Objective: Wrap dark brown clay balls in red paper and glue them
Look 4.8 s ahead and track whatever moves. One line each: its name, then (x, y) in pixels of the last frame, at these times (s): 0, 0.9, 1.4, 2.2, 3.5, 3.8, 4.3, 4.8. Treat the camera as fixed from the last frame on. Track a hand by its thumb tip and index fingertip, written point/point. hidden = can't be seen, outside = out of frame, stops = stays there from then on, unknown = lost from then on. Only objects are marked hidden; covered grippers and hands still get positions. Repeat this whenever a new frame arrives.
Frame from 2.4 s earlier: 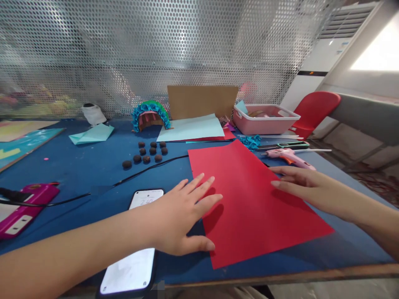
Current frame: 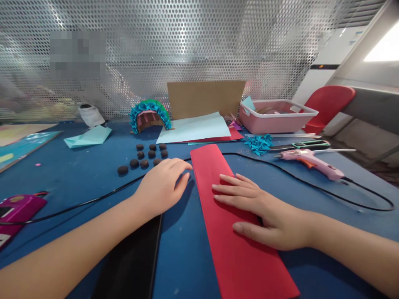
left hand: (188, 174)/(192, 171) (229, 253)/(210, 189) (226, 249)/(210, 190) (225, 247)/(209, 192) (233, 257)/(215, 194) (237, 262)/(217, 195) (235, 258)/(216, 195) (237, 264)/(213, 192)

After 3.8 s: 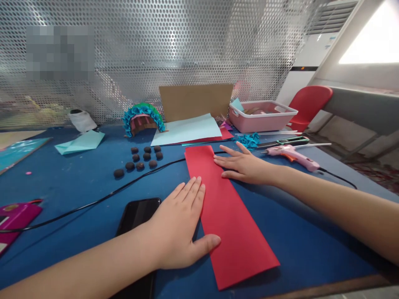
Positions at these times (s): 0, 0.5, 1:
right hand: (222, 176)/(212, 162) (266, 250)/(235, 200) (229, 187)/(215, 167)

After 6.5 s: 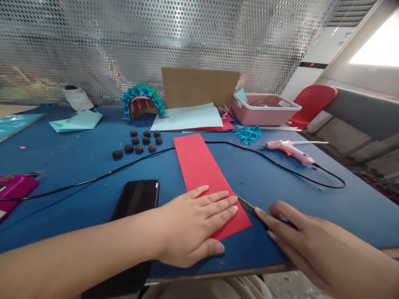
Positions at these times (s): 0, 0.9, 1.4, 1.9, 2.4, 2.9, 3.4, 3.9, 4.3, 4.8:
red paper sheet: (206, 179) (207, 183) (217, 195) (233, 218) (231, 210) (231, 207) (230, 206) stops
green utility knife: (274, 218) (250, 186) (260, 196) (279, 214) (275, 208) (259, 195) (245, 182) (225, 167) (224, 165) (230, 163)
left hand: (229, 249)/(238, 210) (216, 150)/(201, 135) (216, 150)/(197, 145) (233, 188)/(210, 159) (245, 218)/(219, 172) (244, 214)/(219, 172) (244, 215)/(220, 171) (239, 213)/(218, 171) unknown
right hand: (286, 233)/(261, 229) (252, 188)/(236, 179) (268, 196)/(245, 188) (291, 216)/(261, 206) (275, 211)/(251, 201) (261, 198)/(243, 188) (237, 180)/(226, 173) (217, 162)/(212, 160) (215, 160)/(211, 159) (227, 160)/(218, 157)

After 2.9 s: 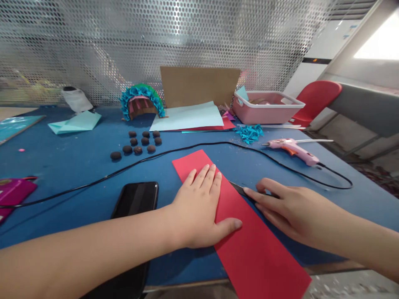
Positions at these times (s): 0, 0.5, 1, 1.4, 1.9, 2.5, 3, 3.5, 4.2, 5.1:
red paper sheet: (232, 213) (231, 211) (229, 209) (229, 209) (229, 210) (230, 215) (191, 189) (191, 189) (206, 195) (199, 140)
red paper strip: hidden hidden hidden hidden hidden hidden (227, 203) (253, 204) (253, 200) (220, 205)
green utility knife: (262, 199) (247, 185) (224, 168) (223, 166) (231, 164) (250, 161) (269, 158) hidden hidden hidden
right hand: (265, 203)/(245, 192) (239, 184)/(227, 175) (218, 164)/(212, 162) (215, 162)/(211, 161) (227, 162)/(219, 158) unknown

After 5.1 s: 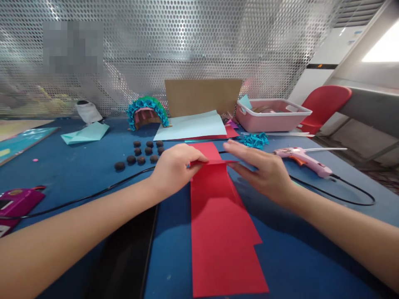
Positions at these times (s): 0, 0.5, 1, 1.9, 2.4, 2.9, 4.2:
red paper strip: (221, 228) (212, 203) (214, 200) (215, 200) (217, 201) (217, 205) (205, 217)
left hand: (201, 162)/(207, 164) (210, 212)/(205, 173) (213, 213)/(206, 174) (214, 213)/(207, 170) (216, 213)/(206, 171) (216, 216)/(206, 172) (204, 176)/(197, 167)
right hand: (231, 166)/(223, 155) (217, 178)/(205, 179) (218, 178)/(206, 180) (221, 179)/(210, 179) (220, 171)/(210, 166) (218, 175)/(204, 168) (222, 169)/(215, 167)

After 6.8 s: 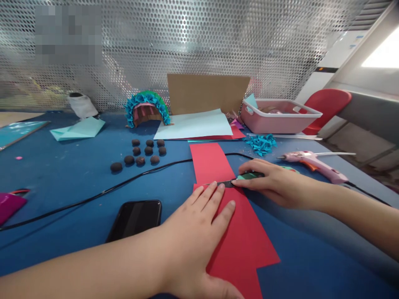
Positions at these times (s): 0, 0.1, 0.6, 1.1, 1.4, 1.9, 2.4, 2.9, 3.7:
red paper strip: (232, 249) (230, 248) (219, 260) (248, 279) (253, 278) (266, 234) (249, 202) stops
small red paper piece: hidden hidden hidden hidden hidden (272, 159) (262, 167) (248, 194) (249, 187)
green utility knife: (249, 176) (242, 175) (246, 170) (301, 177) stops
dark brown clay ball: (136, 142) (136, 142) (136, 142) (136, 142) (136, 142) (136, 142) (135, 141) (159, 152) (219, 177)
left hand: outside/(235, 202) outside/(234, 201) (236, 232)/(218, 187) (226, 218)/(216, 204) (237, 244)/(220, 197) (226, 186)/(218, 168) (147, 132)/(145, 127) (169, 124)/(167, 117) (239, 179)/(222, 172)
right hand: (255, 182)/(232, 185) (246, 179)/(225, 182) (248, 169)/(230, 166) (237, 207)/(233, 196) (256, 190)/(252, 196) (286, 160)/(279, 162) (279, 163)/(274, 167) (265, 196)/(256, 196) (263, 191)/(251, 174)

